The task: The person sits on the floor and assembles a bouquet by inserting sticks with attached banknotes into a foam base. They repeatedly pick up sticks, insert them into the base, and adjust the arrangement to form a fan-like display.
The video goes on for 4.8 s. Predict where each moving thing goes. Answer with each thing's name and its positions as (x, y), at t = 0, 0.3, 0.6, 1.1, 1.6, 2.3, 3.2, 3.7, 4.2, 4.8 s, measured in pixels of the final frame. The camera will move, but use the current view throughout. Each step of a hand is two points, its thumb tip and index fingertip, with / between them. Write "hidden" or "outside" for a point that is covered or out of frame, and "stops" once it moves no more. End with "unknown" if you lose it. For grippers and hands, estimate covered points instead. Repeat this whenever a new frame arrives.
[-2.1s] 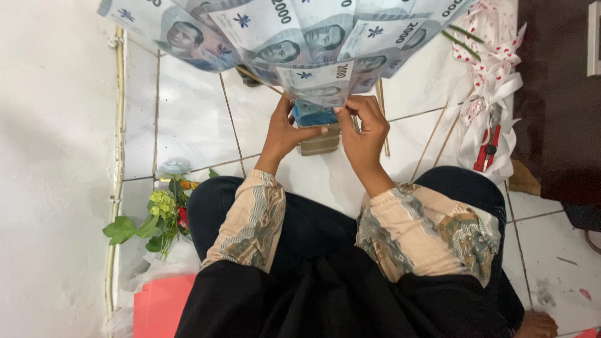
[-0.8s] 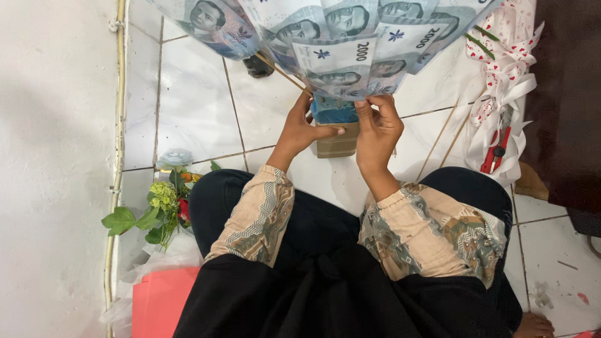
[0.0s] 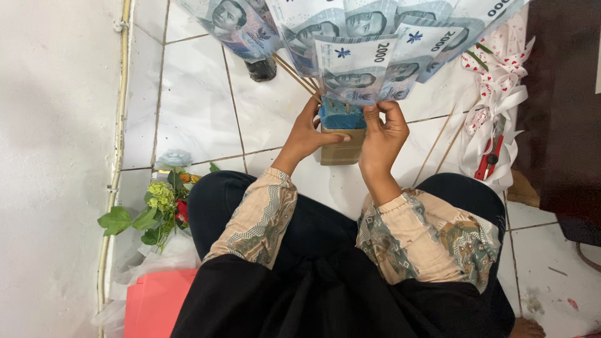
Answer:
blue foam bouquet base wrapped in cardboard: (342, 133) (343, 135) (341, 134) (342, 133) (343, 134) (343, 134) (334, 128) (337, 129) (339, 129) (305, 107)
stick with 2000 banknote: (406, 63) (411, 60) (397, 54) (392, 48) (404, 50) (404, 52) (383, 48) (392, 55) (394, 55) (341, 35)
left hand: (351, 140)/(327, 85) (351, 142)/(329, 88) (350, 140)/(324, 88) (349, 141)/(326, 91) (352, 142)/(328, 90) (353, 143)/(329, 93) (340, 134)/(312, 82) (345, 137)/(315, 83) (347, 135)/(317, 84) (311, 110)/(278, 68)
right hand: (371, 100)/(370, 106) (372, 101)/(372, 107) (367, 100)/(366, 101) (363, 97)/(366, 94) (368, 101)/(373, 97) (369, 102)/(371, 99) (366, 92)/(369, 86) (365, 96)/(368, 98) (364, 95)/(368, 91) (382, 119)/(382, 117)

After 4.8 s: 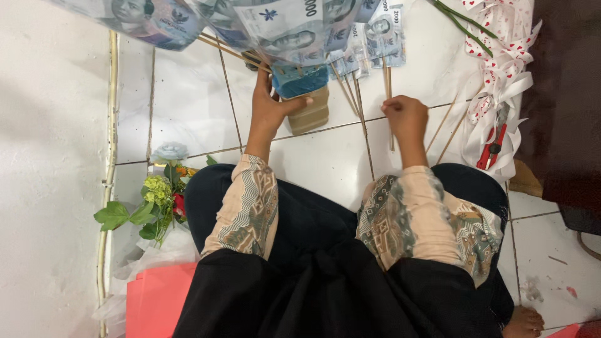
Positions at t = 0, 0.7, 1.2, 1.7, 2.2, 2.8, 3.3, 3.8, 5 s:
blue foam bouquet base wrapped in cardboard: (303, 96) (300, 100) (305, 100) (320, 106) (327, 111) stops
stick with 2000 banknote: (341, 19) (350, 19) (356, 2) hidden hidden hidden hidden hidden hidden
stick with 2000 banknote: (344, 64) (341, 69) outside (344, 9) (322, 22) (329, 24) (362, 26) (364, 23) (353, 17)
left hand: (310, 99)/(275, 55) (308, 102)/(273, 54) (316, 105)/(277, 58) (340, 111)/(302, 63) (350, 121)/(316, 71) stops
right hand: (383, 108)/(383, 105) (345, 111)/(349, 102) (402, 73)/(409, 66) (334, 88)/(343, 83) (330, 87)/(340, 85) (334, 85)/(341, 85) (334, 85)/(343, 85) (338, 83)/(347, 83) (332, 89)/(341, 88)

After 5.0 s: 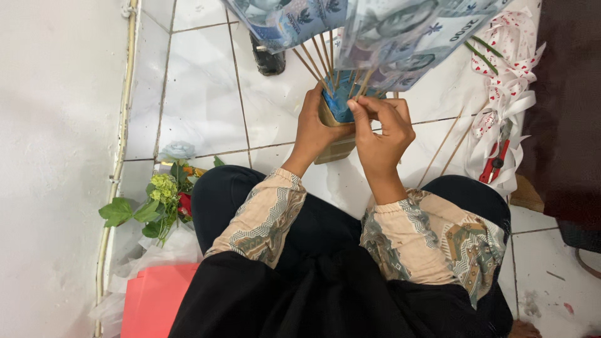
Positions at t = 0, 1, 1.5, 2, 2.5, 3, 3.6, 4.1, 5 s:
blue foam bouquet base wrapped in cardboard: (339, 120) (339, 124) (340, 125) (341, 124) (340, 126) (339, 124) (304, 98) (301, 99) (331, 118)
stick with 2000 banknote: (390, 33) (366, 34) (369, 37) (366, 46) (364, 51) (359, 51) (218, 19) (221, 33) (261, 48)
stick with 2000 banknote: (389, 65) (389, 65) (389, 65) (389, 65) (389, 65) (389, 65) (389, 65) (399, 58) (539, 46)
left hand: (361, 129)/(327, 81) (363, 128)/(329, 86) (363, 127)/(330, 87) (361, 128)/(329, 88) (359, 127)/(329, 87) (360, 125)/(328, 84) (306, 93)/(283, 55) (303, 96)/(278, 57) (334, 124)/(315, 76)
right hand: (350, 98)/(360, 98) (350, 97)/(358, 99) (359, 92)/(363, 94) (356, 94)/(360, 95) (356, 97)/(359, 100) (356, 99)/(358, 99) (411, 120)/(412, 117) (395, 124)/(400, 124) (387, 91)/(390, 88)

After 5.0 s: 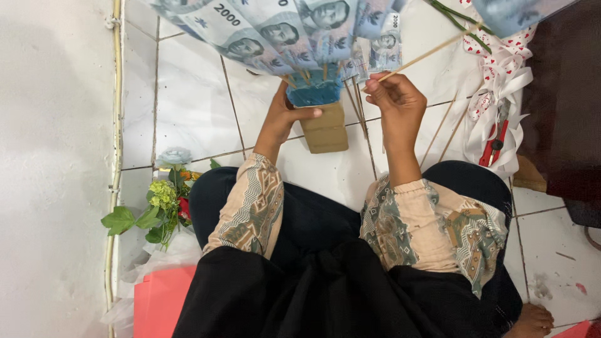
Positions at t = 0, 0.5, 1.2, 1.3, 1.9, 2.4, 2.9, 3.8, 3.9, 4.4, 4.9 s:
blue foam bouquet base wrapped in cardboard: (319, 111) (325, 115) (326, 116) (326, 116) (326, 120) (328, 120) stops
stick with 2000 banknote: (242, 46) (244, 54) (245, 57) (245, 56) (249, 62) (257, 63) (264, 66) (273, 68) stops
stick with 2000 banknote: (498, 17) (496, 34) (480, 33) (479, 31) (469, 31) (465, 17) (471, 27) (473, 32) (472, 34) (469, 38) (456, 43)
left hand: (323, 117)/(300, 70) (327, 122)/(310, 77) (327, 125)/(311, 80) (326, 126)/(311, 81) (328, 127)/(312, 81) (328, 129)/(313, 83) stops
right hand: (370, 79)/(374, 75) (353, 86)/(358, 83) (349, 87)/(352, 85) (350, 87)/(353, 84) (349, 92)/(353, 89) (369, 85)/(365, 77) (367, 89)/(362, 94) (380, 84)/(379, 86) (381, 84)/(379, 87) (380, 88)/(378, 90) (371, 89)/(370, 94)

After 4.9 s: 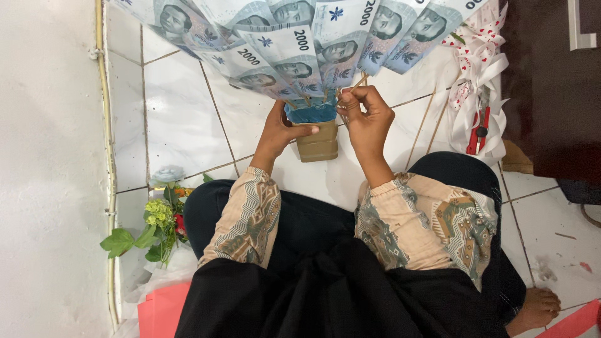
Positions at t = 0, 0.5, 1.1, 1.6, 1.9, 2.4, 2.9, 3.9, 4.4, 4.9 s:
blue foam bouquet base wrapped in cardboard: (315, 127) (316, 127) (310, 118) (284, 105) (292, 110) (291, 113) (286, 118) (278, 117) stops
stick with 2000 banknote: (255, 78) (259, 76) (238, 67) hidden hidden hidden hidden hidden hidden hidden
stick with 2000 banknote: (421, 38) (413, 39) (384, 23) (346, 22) hidden hidden hidden hidden hidden hidden
stick with 2000 banknote: (365, 56) (365, 56) (365, 56) (361, 54) (375, 67) (397, 68) (379, 78) (172, 219) (43, 157) (126, 118)
stick with 2000 banknote: hidden hidden hidden hidden hidden (447, 90) (409, 104) (390, 95) stops
left hand: (315, 133)/(296, 91) (316, 133)/(295, 89) (312, 124)/(287, 83) (292, 110)/(260, 78) (293, 119)/(266, 85) (302, 116)/(273, 84) (298, 122)/(247, 86) (298, 219)/(295, 220) (205, 139)/(197, 127) (242, 121)/(239, 113)
right hand: (345, 90)/(345, 95) (343, 95)/(343, 101) (341, 92)/(343, 84) (370, 115)/(377, 111) (375, 111)/(374, 105) (391, 119)/(397, 110) (400, 128)/(396, 106) (289, 229)/(282, 214) (328, 133)/(345, 100) (278, 115)/(289, 80)

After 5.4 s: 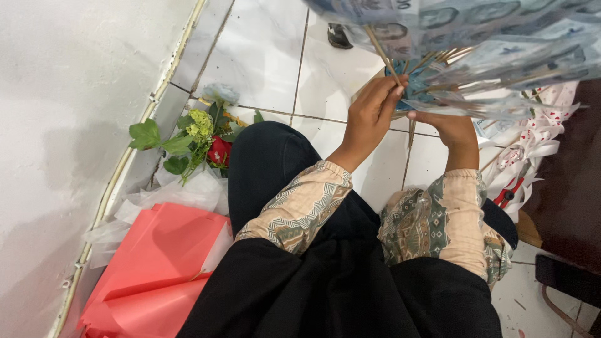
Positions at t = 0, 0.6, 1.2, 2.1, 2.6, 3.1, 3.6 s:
stick with 2000 banknote: (362, 17) (361, 23) (419, 17) (452, 21) (364, 5) (341, 15) (401, 31)
left hand: (399, 88)/(407, 80) (411, 99)/(417, 91) (415, 98)/(423, 87) (410, 101)/(423, 90) (407, 96)/(417, 87) (410, 98)/(417, 94) (411, 102)/(421, 95)
right hand: (399, 113)/(428, 77) (400, 124)/(414, 94) (391, 124)/(405, 97) stops

